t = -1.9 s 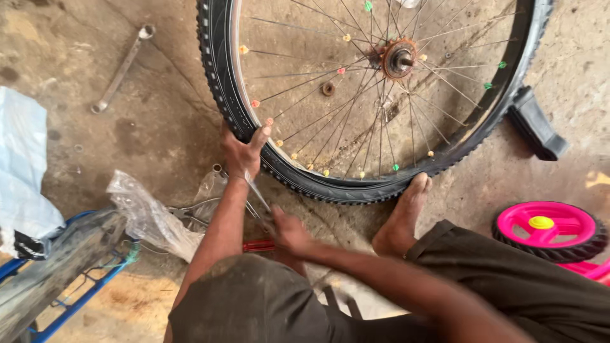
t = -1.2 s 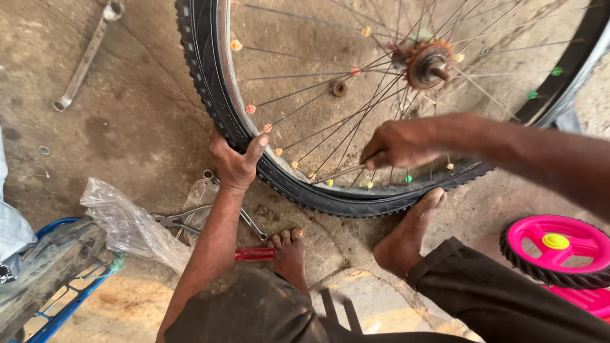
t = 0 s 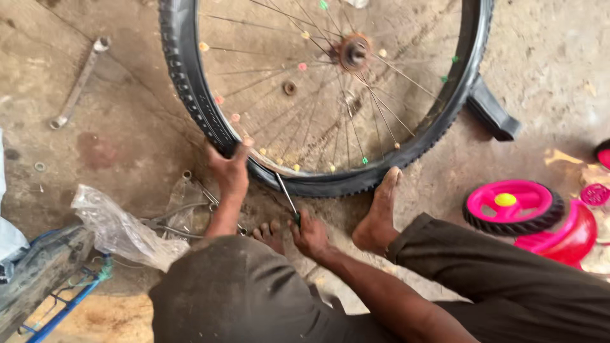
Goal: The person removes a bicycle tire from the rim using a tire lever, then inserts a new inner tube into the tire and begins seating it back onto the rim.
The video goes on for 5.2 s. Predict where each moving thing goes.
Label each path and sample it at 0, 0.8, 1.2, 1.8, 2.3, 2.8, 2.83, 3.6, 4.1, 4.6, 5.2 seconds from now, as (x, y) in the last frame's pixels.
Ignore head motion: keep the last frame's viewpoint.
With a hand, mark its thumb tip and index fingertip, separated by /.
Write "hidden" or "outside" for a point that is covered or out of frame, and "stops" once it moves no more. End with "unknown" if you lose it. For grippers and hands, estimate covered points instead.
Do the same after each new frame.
bicycle wheel with black tire: (335, 52) (344, 49) (348, 49) (347, 40) (343, 49) (349, 44) (349, 45) (352, 50) stops
green-handled screwdriver: (294, 210) (268, 166) (244, 118) (267, 126) (283, 131) (276, 142) (278, 142) (287, 123) (289, 123) (283, 123) (275, 137)
left hand: (248, 135)/(217, 121) (217, 83)/(186, 86) (221, 91)/(197, 90) (226, 100)/(202, 98) (227, 100)/(202, 97) (227, 98)/(207, 100) (227, 98)/(208, 101) (226, 103)/(205, 101) (229, 107)/(207, 108) (228, 108)/(206, 103) (229, 107)/(201, 97)
right hand: (285, 220)/(293, 213) (259, 164)/(264, 155) (276, 122)/(283, 126) (325, 79)/(324, 78) (290, 143)/(285, 130) (280, 154)/(280, 137) (281, 154)/(280, 137) (291, 122)/(291, 125) (294, 122)/(284, 123) (287, 118)/(296, 122) (297, 135)/(297, 146)

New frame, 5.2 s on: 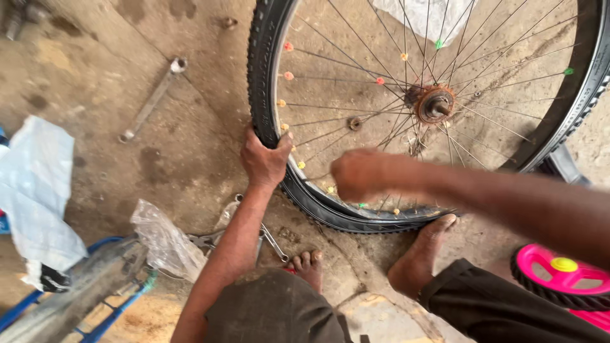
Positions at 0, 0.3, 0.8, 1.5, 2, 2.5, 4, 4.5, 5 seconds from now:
green-handled screwdriver: (334, 173) (357, 195) (329, 194) (348, 165) (327, 219) (308, 227) (373, 185) (363, 180) (360, 176)
left hand: (289, 134)/(262, 121) (289, 134)/(264, 121) (292, 133)/(265, 122) (289, 138)/(264, 122) (290, 135)/(266, 122) (288, 128)/(252, 111) (292, 133)/(260, 118) stops
right hand: (357, 175)/(355, 185) (345, 203)/(325, 201) (330, 221)/(333, 195) (351, 178)/(341, 180) (322, 224)/(317, 210) (308, 226)/(305, 213) (386, 192)/(368, 182) (384, 173)/(370, 171) (393, 177)/(372, 170)

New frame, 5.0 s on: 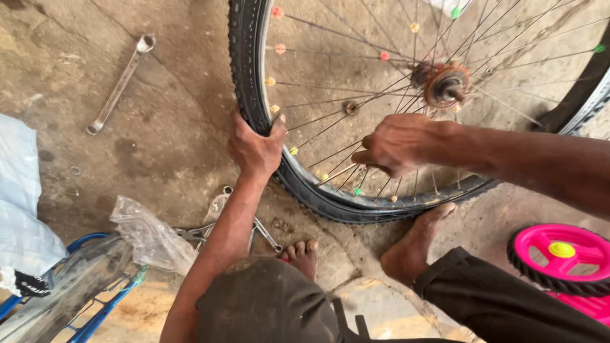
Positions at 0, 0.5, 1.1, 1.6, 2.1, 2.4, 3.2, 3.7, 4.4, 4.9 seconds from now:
bicycle wheel with black tire: (438, 78) (438, 72) (442, 75) (437, 78) (431, 80) (435, 71) (438, 70) (438, 72) (439, 71) (429, 60)
green-handled screwdriver: (356, 163) (341, 192) (322, 226) (324, 216) (360, 218) (353, 162) (435, 193) (353, 154) (360, 190) (330, 232)
left hand: (282, 118)/(243, 101) (285, 115)/(250, 102) (288, 108)/(250, 95) (294, 116)/(251, 94) (296, 128)/(269, 126) (294, 120)/(264, 118) (292, 110)/(242, 92) (292, 115)/(247, 93) (294, 115)/(253, 93) (290, 122)/(268, 107)
right hand: (391, 164)/(370, 157) (368, 184)/(359, 174) (311, 235)/(316, 230) (318, 224)/(325, 216) (342, 240)/(331, 226) (357, 160)/(364, 160) (421, 198)/(421, 201) (349, 154)/(345, 156) (309, 193)/(311, 200) (316, 245)/(314, 224)

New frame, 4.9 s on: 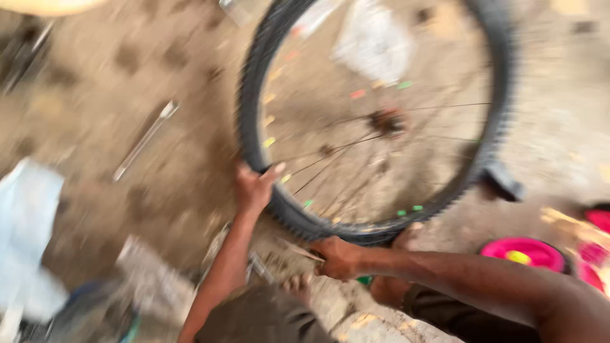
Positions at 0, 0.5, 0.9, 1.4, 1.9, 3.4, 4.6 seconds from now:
bicycle wheel with black tire: (379, 112) (356, 116) (352, 116) (379, 114) (386, 118) (387, 117) (367, 110)
green-handled screwdriver: (322, 259) (330, 231) (336, 211) (342, 187) (339, 172) (284, 231) (357, 260)
left hand: (281, 164)/(262, 155) (284, 142)/(251, 128) (275, 132)/(234, 115) (273, 145)/(242, 133) (269, 149)/(234, 128) (281, 146)/(248, 124) (283, 147)/(248, 141)
right hand: (311, 272)/(307, 254) (350, 214)/(350, 197) (335, 209)/(331, 193) (341, 189)/(331, 179) (340, 185)/(330, 177) (271, 251)/(276, 247) (341, 256)/(348, 250)

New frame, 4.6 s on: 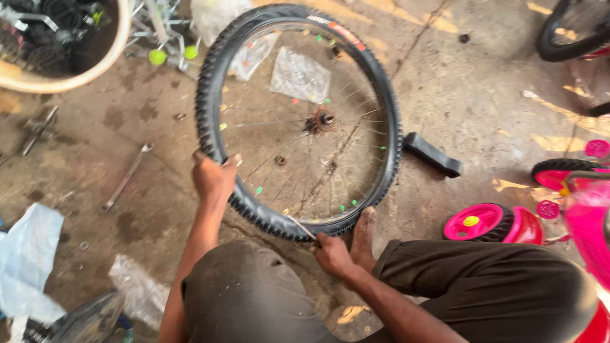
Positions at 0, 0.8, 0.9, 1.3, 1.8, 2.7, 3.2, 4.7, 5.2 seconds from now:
bicycle wheel with black tire: (303, 122) (273, 109) stops
green-handled screwdriver: (313, 236) (343, 200) (344, 204) (335, 186) (324, 163) stops
black rubber inner tube: (433, 155) (433, 155) (433, 155) (417, 148) (408, 148) (319, 85) (289, 126) (312, 154) (273, 114)
left hand: (237, 158)/(209, 159) (273, 231)/(262, 230) (283, 234)/(273, 233) (273, 246)/(262, 249) (245, 231)/(233, 239) (141, 160)/(112, 116) (315, 135)/(298, 102) (326, 177)/(304, 168) (293, 128)/(267, 110)
right hand: (309, 247)/(315, 241) (326, 205)/(335, 199) (329, 201)/(337, 194) (409, 139)/(409, 129) (411, 151)/(413, 141) (332, 105)/(323, 12) (316, 82)/(323, 54) (354, 53)/(351, 47) (304, 92)/(303, 67)

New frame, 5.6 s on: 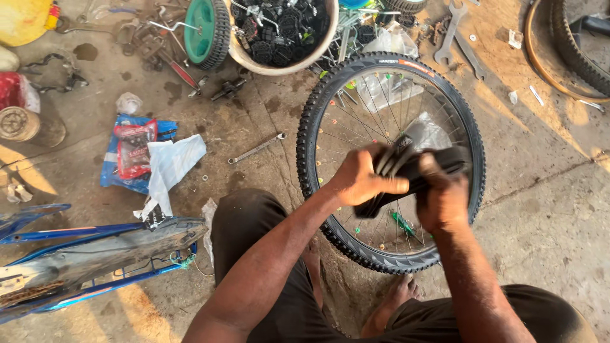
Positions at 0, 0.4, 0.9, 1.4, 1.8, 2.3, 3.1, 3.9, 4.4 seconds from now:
black rubber inner tube: (405, 173) (421, 141) (466, 172) (428, 182) (434, 197) (446, 196) (394, 163) (405, 181) (395, 169)
left hand: (403, 186)/(392, 160) (321, 96)/(329, 98) (401, 185)/(383, 171) (400, 222)/(408, 199) (409, 233)/(418, 200) (392, 220)/(392, 202) (327, 126)/(338, 134) (397, 197)/(406, 191) (390, 171)/(387, 181)
right hand: (431, 157)/(434, 147) (598, 160)/(560, 143) (595, 162)/(534, 142) (535, 165)/(470, 153) (556, 181)/(481, 164) (552, 185)/(488, 168) (448, 174)/(429, 169) (404, 194)/(407, 189) (387, 216)/(391, 203)

